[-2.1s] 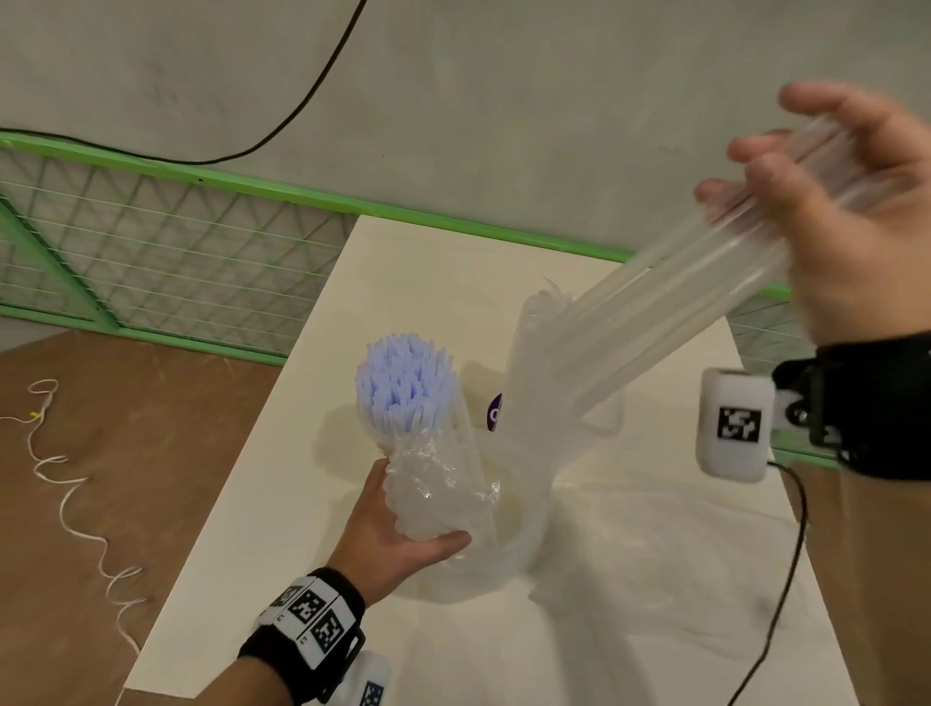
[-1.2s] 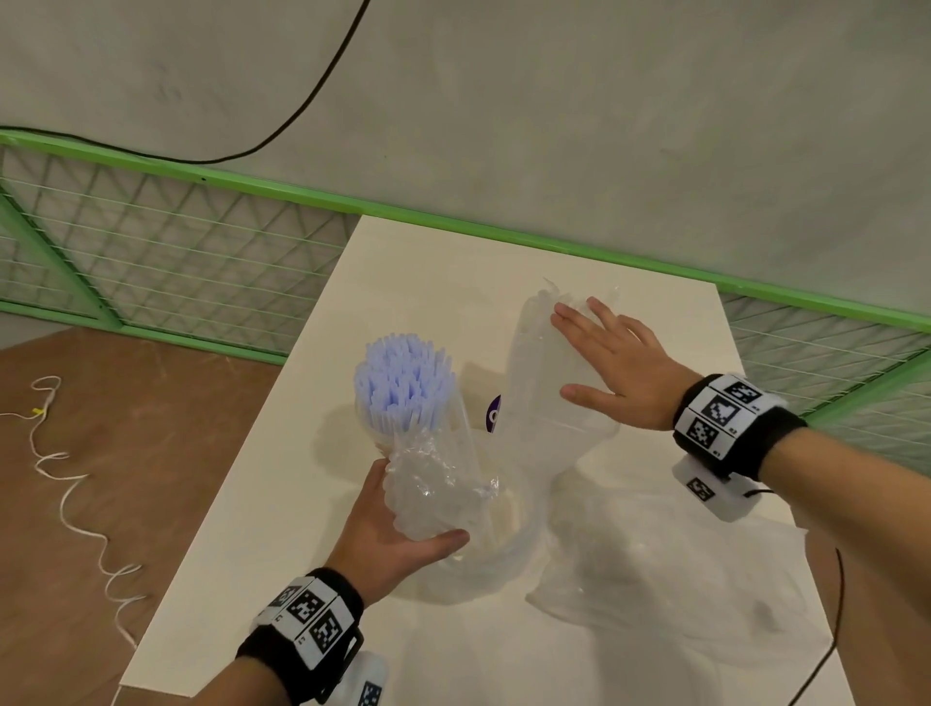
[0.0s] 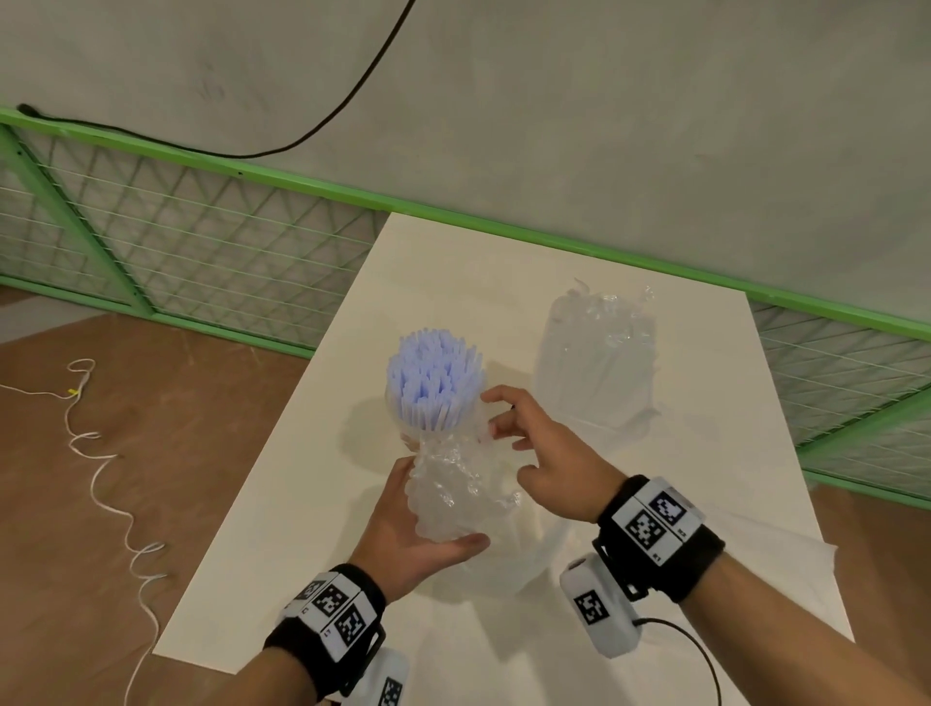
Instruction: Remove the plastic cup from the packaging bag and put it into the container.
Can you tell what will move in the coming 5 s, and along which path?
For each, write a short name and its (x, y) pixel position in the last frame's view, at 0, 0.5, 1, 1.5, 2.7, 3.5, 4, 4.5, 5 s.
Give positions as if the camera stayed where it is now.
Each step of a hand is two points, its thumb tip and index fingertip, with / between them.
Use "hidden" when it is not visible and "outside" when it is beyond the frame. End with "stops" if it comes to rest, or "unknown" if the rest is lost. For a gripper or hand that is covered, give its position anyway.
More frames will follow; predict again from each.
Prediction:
bunch of clear wrapped straws: hidden hidden (510, 470) (510, 471) (518, 460) (571, 461) (705, 320) (635, 355) hidden
right hand: (532, 474)/(481, 403) (490, 547)/(474, 416) (488, 493)/(481, 447) (486, 470)/(478, 441) (490, 455)/(488, 433) (559, 402)/(564, 370) (759, 202)/(772, 170) (636, 285)/(630, 268) (591, 391)/(582, 326)

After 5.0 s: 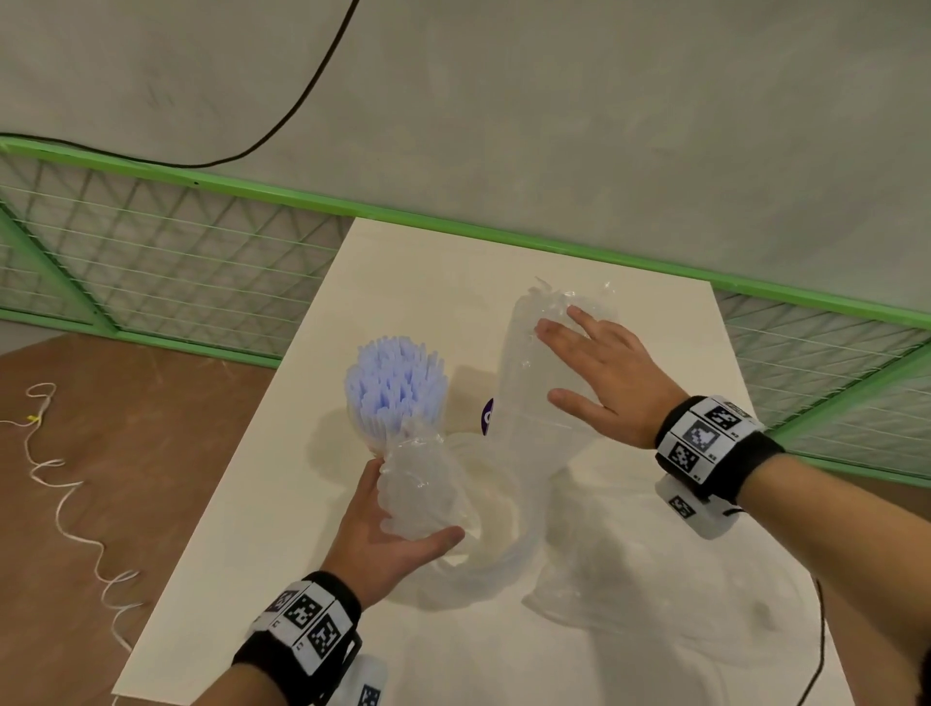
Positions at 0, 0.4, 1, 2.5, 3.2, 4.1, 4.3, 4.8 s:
bunch of clear wrapped straws: hidden hidden hidden (482, 460) (643, 294) hidden hidden hidden
bundle of clear wrapped straws: (420, 486) (421, 489) (417, 491) (414, 498) (411, 497) (410, 502) (410, 500) (420, 493)
right hand: (553, 391)/(543, 326) (510, 372)/(500, 332) (544, 356)/(527, 328) (456, 459)/(446, 443) (692, 165)/(698, 126) (529, 388)/(512, 336) (507, 402)/(499, 323) (435, 518)/(405, 431)

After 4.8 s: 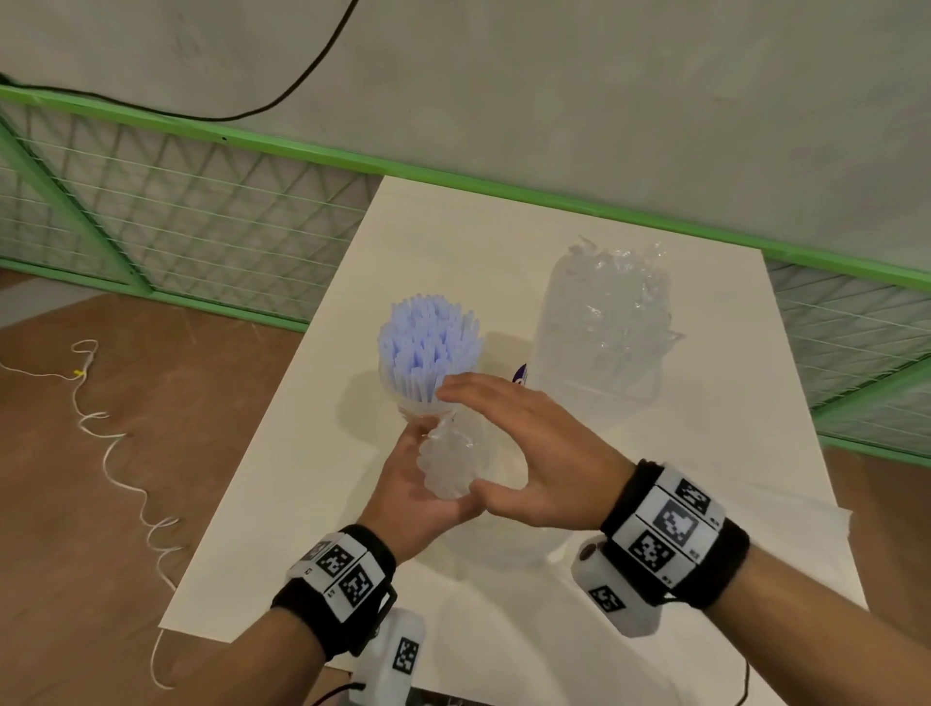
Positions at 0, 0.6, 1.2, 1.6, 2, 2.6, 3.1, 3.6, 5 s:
bunch of clear wrapped straws: hidden (509, 450) (535, 440) (564, 452) (695, 274) (664, 243) (676, 257) (623, 295) hidden
bundle of clear wrapped straws: (452, 456) (447, 456) (455, 449) (453, 448) (455, 447) (452, 448) (455, 448) (457, 448) (486, 449)
left hand: (491, 498)/(456, 427) (482, 486)/(469, 430) (491, 466)/(476, 442) (491, 463)/(475, 441) (491, 463)/(475, 440) (491, 463)/(474, 439) (491, 466)/(478, 438) (497, 466)/(478, 427) (522, 469)/(504, 430)
right hand: (469, 481)/(441, 391) (478, 459)/(476, 433) (500, 430)/(507, 425) (523, 441)/(524, 432) (761, 136)/(796, 95) (682, 89)/(695, 62) (689, 107)/(699, 81) (617, 188)/(623, 187) (499, 421)/(477, 354)

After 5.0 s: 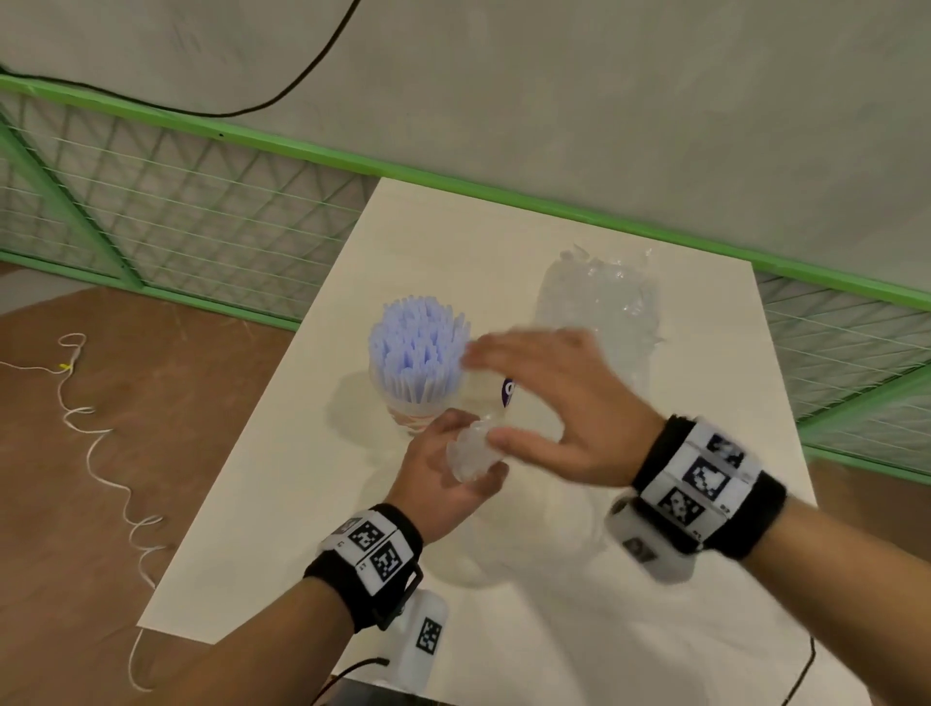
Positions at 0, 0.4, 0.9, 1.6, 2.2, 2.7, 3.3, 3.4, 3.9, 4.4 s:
bundle of clear wrapped straws: (474, 451) (462, 457) (648, 357) (709, 297) (729, 301) (693, 311) (619, 365) (618, 365) hidden hidden
left hand: (509, 471)/(492, 433) (453, 473)/(459, 511) (495, 481)/(497, 440) (556, 388)/(550, 386) (583, 360)/(549, 368) (566, 372)/(592, 379) (558, 376)/(551, 368) (562, 376)/(553, 363) (568, 396)/(550, 363) (552, 377)/(541, 343)
right hand: (487, 423)/(466, 356) (412, 458)/(425, 449) (691, 222)/(707, 242) (787, 131)/(792, 155) (833, 117)/(831, 147) (710, 173)/(726, 188) (605, 332)/(606, 337) (605, 338)/(604, 345) (600, 360)/(580, 312) (561, 356)/(569, 288)

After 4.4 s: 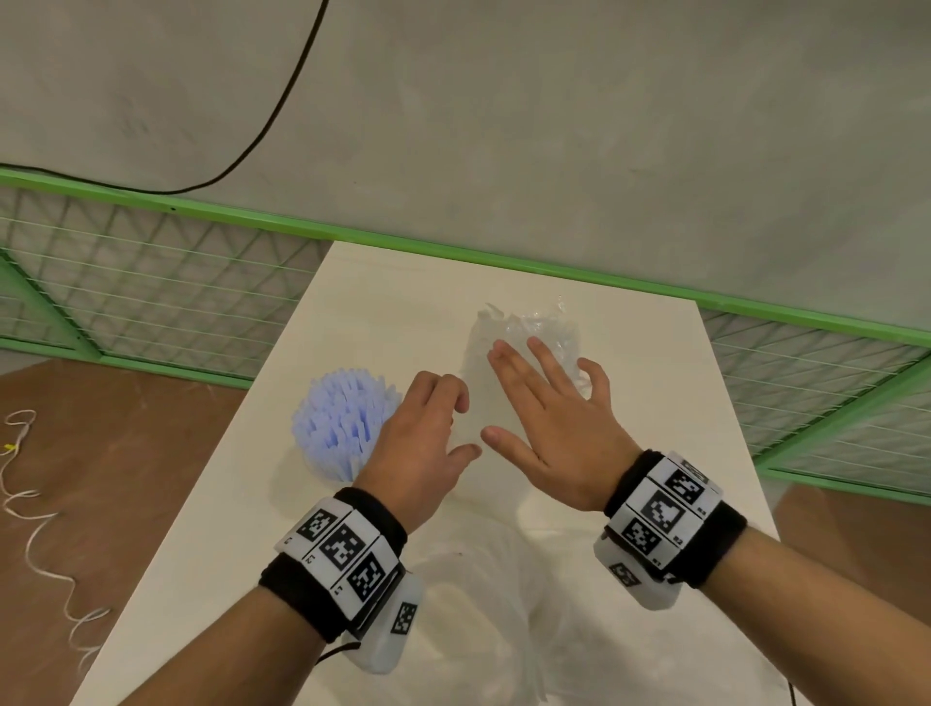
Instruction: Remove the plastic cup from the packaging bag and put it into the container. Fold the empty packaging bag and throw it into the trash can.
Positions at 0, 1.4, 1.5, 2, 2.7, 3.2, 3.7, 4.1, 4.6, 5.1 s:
clear plastic packaging bag: (468, 619) (468, 619) (468, 619) (468, 619) (468, 619) (468, 619) (468, 619) (468, 619) (468, 619) (358, 704)
left hand: (485, 445)/(470, 411) (499, 341)/(513, 285) (500, 333)/(519, 298) (518, 368)/(522, 324) (513, 369)/(532, 327) (535, 353)/(542, 314) (510, 343)/(512, 308) (512, 411)/(523, 361) (385, 639)/(385, 570) (296, 593)/(286, 584)
right hand: (488, 426)/(496, 353) (538, 335)/(539, 285) (541, 337)/(546, 293) (533, 382)/(543, 337) (538, 382)/(537, 340) (532, 386)/(542, 344) (531, 352)/(552, 320) (537, 405)/(557, 359) (543, 680)/(563, 615) (559, 634)/(554, 643)

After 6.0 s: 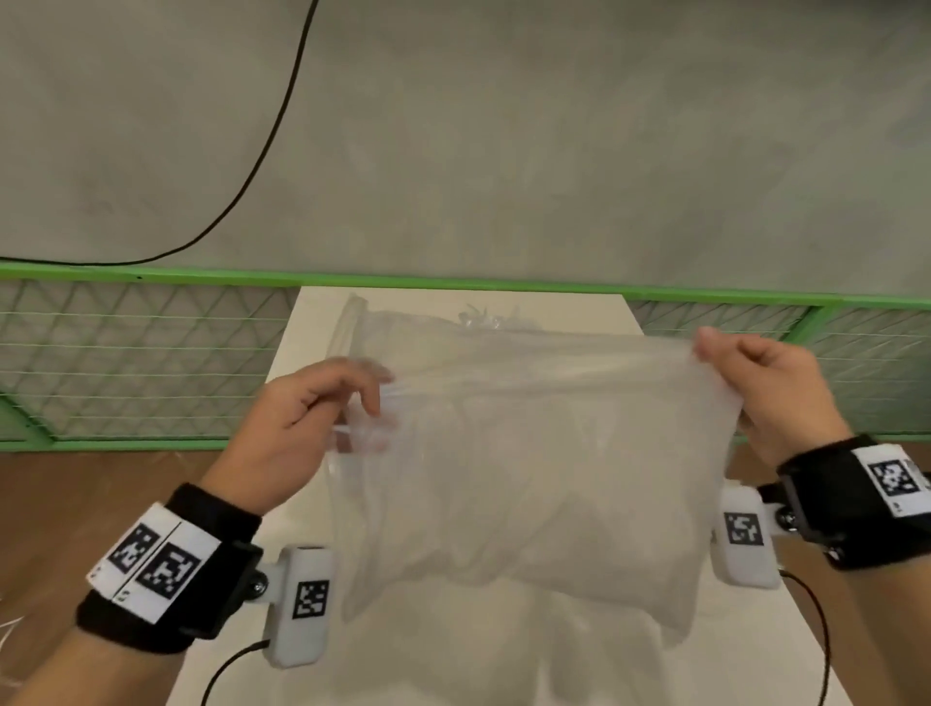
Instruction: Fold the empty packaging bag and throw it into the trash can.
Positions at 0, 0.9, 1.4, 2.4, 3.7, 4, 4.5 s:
clear plastic packaging bag: (527, 466) (496, 385) (509, 385) (494, 386) (518, 390) (518, 388) (522, 421)
left hand: (341, 392)/(376, 412) (383, 421)/(388, 377) (424, 465)/(429, 328) (488, 409)/(471, 298) (467, 403)/(441, 345) (451, 393)/(458, 347) (412, 400)/(472, 392)
right hand: (711, 326)/(692, 355) (661, 446)/(674, 348) (614, 405)/(598, 357) (551, 418)/(538, 353) (564, 385)/(537, 374) (586, 371)/(560, 352) (612, 313)/(545, 334)

